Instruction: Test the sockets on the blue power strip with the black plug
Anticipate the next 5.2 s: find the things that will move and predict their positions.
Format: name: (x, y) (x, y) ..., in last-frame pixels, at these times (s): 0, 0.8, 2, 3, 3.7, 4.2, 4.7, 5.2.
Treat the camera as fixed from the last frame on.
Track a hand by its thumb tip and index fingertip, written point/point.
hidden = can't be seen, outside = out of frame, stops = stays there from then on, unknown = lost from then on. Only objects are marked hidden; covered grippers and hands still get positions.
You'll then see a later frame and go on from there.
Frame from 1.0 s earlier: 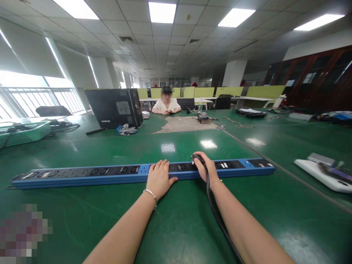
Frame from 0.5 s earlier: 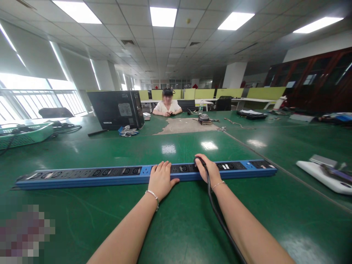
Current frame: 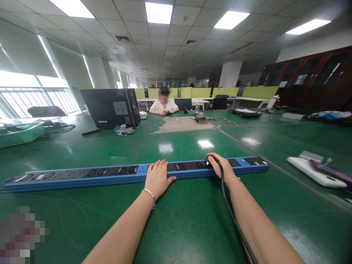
black plug with cable: (210, 158) (210, 162) (238, 160) (247, 157) (246, 160) (241, 158) (237, 160) (239, 161)
right hand: (209, 158)/(206, 157) (207, 162)/(206, 158) (233, 160)/(231, 157) (246, 157)/(241, 154) (242, 159)/(239, 156) (239, 156)/(234, 155) (233, 159)/(230, 155) (233, 160)/(232, 156)

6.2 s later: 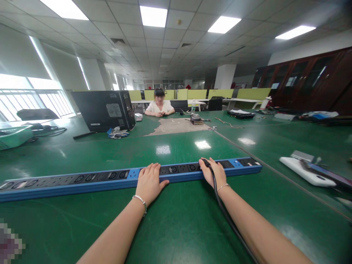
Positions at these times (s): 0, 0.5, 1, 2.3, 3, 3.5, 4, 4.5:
black plug with cable: (206, 163) (205, 166) (201, 161) (164, 167) (164, 168) stops
left hand: (166, 180)/(161, 166) (166, 180)/(161, 166) (166, 180)/(161, 166) (161, 172)/(163, 161) (165, 170)/(166, 164) stops
right hand: (201, 162)/(200, 161) (200, 165)/(201, 160) (198, 161)/(197, 156) (161, 165)/(162, 165) (168, 181)/(166, 164) (173, 178)/(165, 164) stops

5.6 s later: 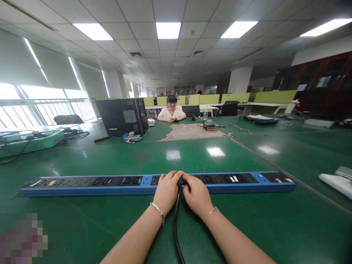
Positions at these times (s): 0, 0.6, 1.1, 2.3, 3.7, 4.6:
black plug with cable: (180, 180) (178, 180) (178, 181) (144, 178) (109, 176) (112, 180)
left hand: (178, 182)/(184, 174) (176, 180)/(180, 173) (179, 184)/(181, 175) (147, 180)/(149, 174) (111, 178)/(112, 172) (116, 181)/(118, 175)

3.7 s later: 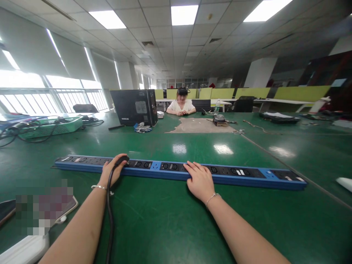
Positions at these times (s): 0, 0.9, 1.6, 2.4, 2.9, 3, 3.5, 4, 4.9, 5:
black plug with cable: (124, 159) (126, 163) (155, 162) (154, 166) (151, 160) (146, 151) (181, 164) (185, 166) (185, 170) (184, 172)
left hand: (125, 161)/(126, 156) (130, 164)/(131, 159) (157, 163)/(159, 157) (156, 168)/(159, 161) (151, 161)/(152, 155) (148, 155)/(146, 148) (183, 165)/(185, 158) (187, 167)/(187, 160) (183, 171)/(187, 162) (183, 174)/(185, 163)

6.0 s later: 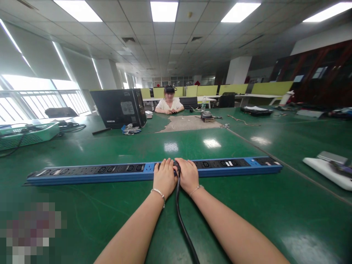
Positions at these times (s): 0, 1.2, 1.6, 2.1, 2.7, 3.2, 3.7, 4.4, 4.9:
black plug with cable: (177, 165) (217, 160) (218, 162) (218, 163) (251, 159) (249, 162) (258, 158) (258, 162) (271, 154)
left hand: (174, 173)/(174, 162) (181, 174)/(174, 161) stops
right hand: (175, 166)/(174, 161) (216, 159)/(213, 156) (214, 163)/(210, 158) (214, 163)/(214, 158) (253, 158)/(246, 156) (242, 161)/(239, 157) (262, 158)/(255, 155) (253, 161)/(251, 156) (270, 156)/(264, 152)

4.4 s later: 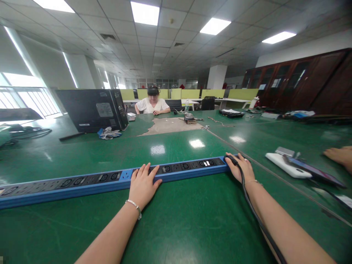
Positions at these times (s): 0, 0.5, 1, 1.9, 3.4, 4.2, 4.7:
black plug with cable: (232, 159) (241, 152) (224, 158) (204, 158) (199, 163) (164, 163) (156, 165)
right hand: (227, 159)/(226, 154) (240, 154)/(235, 150) (220, 157)/(218, 155) (205, 158)/(203, 152) (198, 160)/(196, 157) (161, 161)/(160, 160) (153, 163)/(156, 163)

